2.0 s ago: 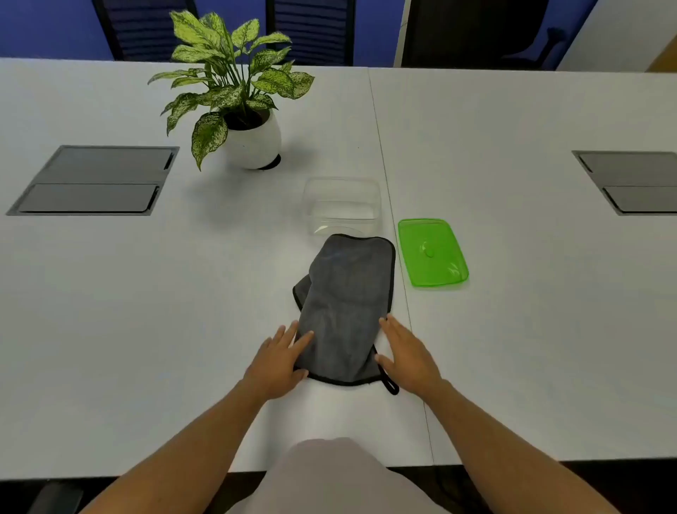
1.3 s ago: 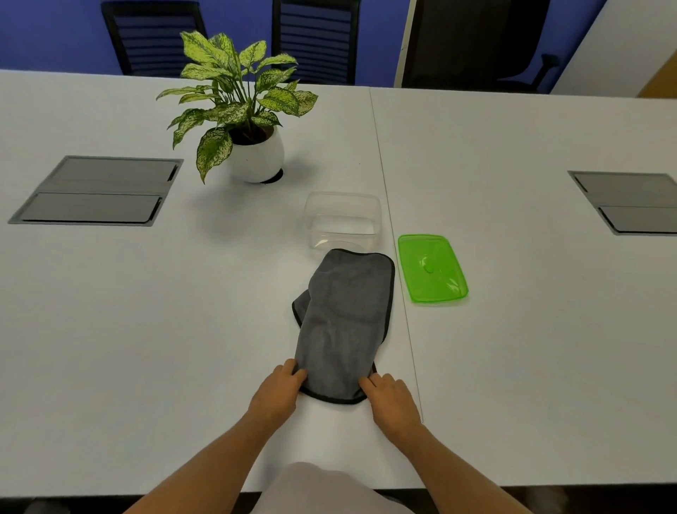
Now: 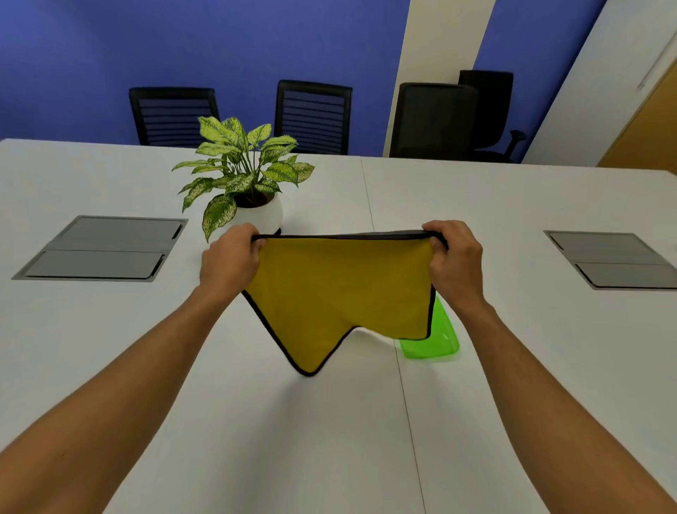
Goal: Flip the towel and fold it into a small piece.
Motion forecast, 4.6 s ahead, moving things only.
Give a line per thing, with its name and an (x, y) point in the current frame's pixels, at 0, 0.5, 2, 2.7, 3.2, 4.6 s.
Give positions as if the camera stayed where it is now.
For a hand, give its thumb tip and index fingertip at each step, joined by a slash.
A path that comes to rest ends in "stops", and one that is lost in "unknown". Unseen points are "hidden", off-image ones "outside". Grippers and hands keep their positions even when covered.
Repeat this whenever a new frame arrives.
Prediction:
gray and yellow towel: (338, 286) (345, 291) (342, 290) (353, 303) (363, 276) (361, 295)
left hand: (260, 235)/(256, 240) (277, 220)/(265, 226) (337, 232)/(340, 229) (350, 244)/(337, 240) (311, 224)/(307, 220) (351, 268)/(352, 264)
right hand: (440, 239)/(429, 227) (444, 230)/(442, 227) (356, 232)/(355, 221) (372, 235)/(363, 225) (411, 218)/(402, 204) (383, 196)/(387, 193)

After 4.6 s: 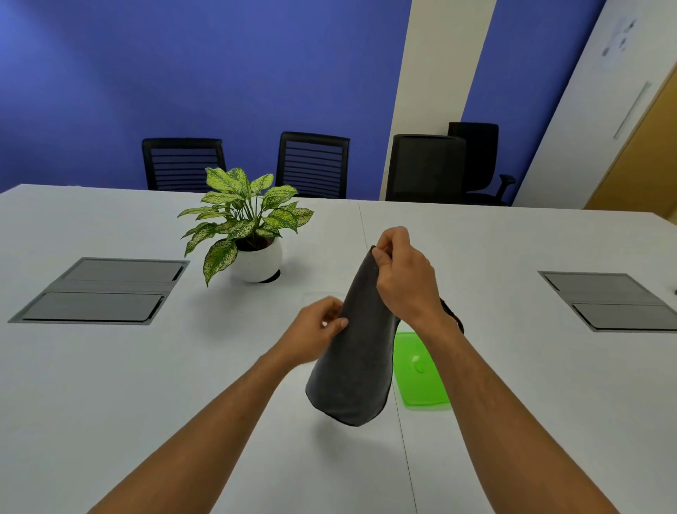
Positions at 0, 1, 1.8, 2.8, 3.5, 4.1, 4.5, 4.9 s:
gray and yellow towel: (358, 344) (378, 326) (366, 317) (344, 356) (352, 345) (366, 325) (349, 322) (334, 322)
left hand: (347, 316)/(348, 312) (347, 340)/(346, 338) (259, 289)/(256, 288) (340, 284)/(352, 280) (343, 286)/(345, 281) (325, 311)/(313, 315) (314, 282)/(303, 266) (315, 268)/(304, 241)
right hand: (377, 249)/(380, 247) (423, 216)/(413, 203) (491, 273)/(483, 270) (350, 276)/(352, 271) (355, 278)/(349, 275) (399, 268)/(396, 262) (404, 273)/(404, 265) (377, 320)/(375, 305)

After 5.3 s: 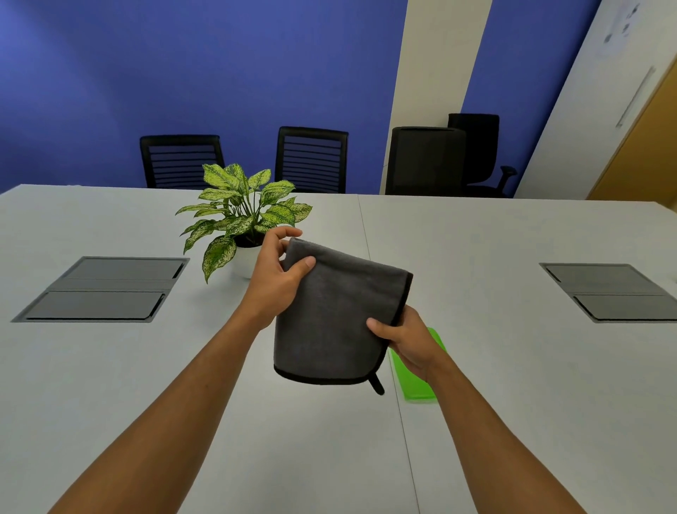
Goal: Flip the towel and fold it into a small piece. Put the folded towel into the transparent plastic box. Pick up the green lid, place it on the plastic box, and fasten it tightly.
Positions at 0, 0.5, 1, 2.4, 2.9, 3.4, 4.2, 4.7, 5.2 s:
gray and yellow towel: (336, 315) (350, 332) (339, 314) (333, 256) (335, 265) (334, 277) (332, 274) stops
green plastic lid: (417, 376) (417, 376) (417, 376) (417, 376) (417, 376) (417, 376) (417, 376) (424, 368) (418, 362)
left hand: (313, 256)/(299, 232) (315, 306)/(295, 306) (308, 316)/(304, 299) (310, 291)/(311, 290) (310, 302)/(315, 295) (321, 306)/(319, 303) (311, 312)/(315, 305) (298, 306)/(296, 303) (299, 305)/(295, 304)
right hand: (366, 324)/(366, 301) (376, 305)/(372, 299) (375, 325)/(376, 296) (362, 299)/(363, 282) (354, 304)/(357, 293) (358, 313)/(355, 309) (354, 309)/(354, 307) (409, 349)/(440, 342) (409, 349)/(439, 343)

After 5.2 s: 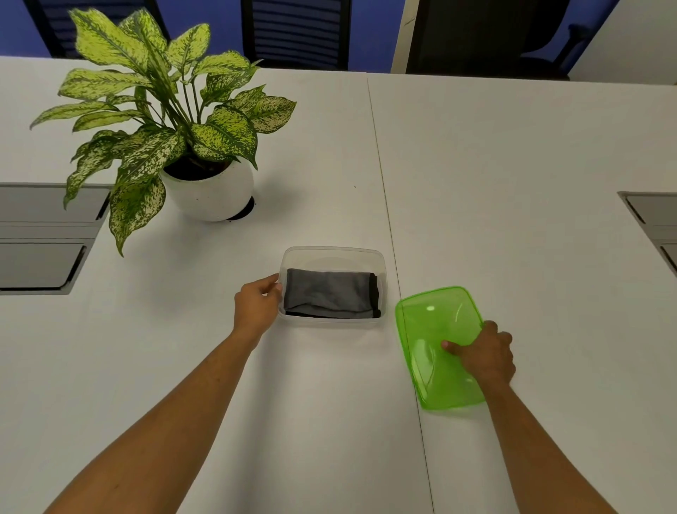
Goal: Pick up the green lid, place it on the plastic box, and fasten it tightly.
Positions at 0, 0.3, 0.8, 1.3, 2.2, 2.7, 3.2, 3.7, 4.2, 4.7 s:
green plastic lid: (445, 347) (432, 263) (343, 280) stops
left hand: (279, 283)/(275, 276) (279, 285)/(275, 275) (278, 287)/(277, 277) (277, 290)/(280, 278) (286, 284)/(284, 281) (287, 291)/(282, 285) (285, 288)/(288, 269) (288, 288)/(291, 266) stops
right hand: (440, 344)/(483, 334) (456, 279)/(455, 267) (342, 311)/(322, 273) (315, 317)/(314, 281) (330, 322)/(322, 290) (328, 317)/(326, 296) (338, 301)/(345, 294) (395, 285)/(395, 296) (398, 289)/(390, 298) (399, 291)/(390, 299)

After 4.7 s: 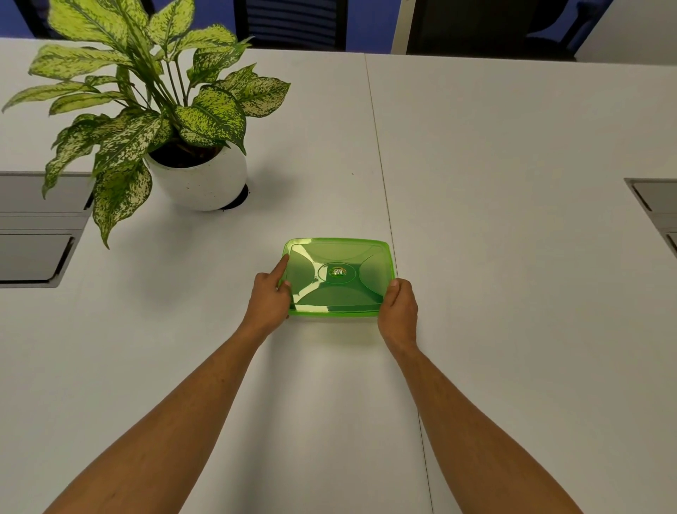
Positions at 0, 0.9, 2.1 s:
left hand: (283, 280)/(285, 253) (301, 256)/(283, 237) (299, 257)/(282, 238)
right hand: (398, 282)/(389, 290) (394, 260)/(391, 273) (374, 259)/(381, 241)

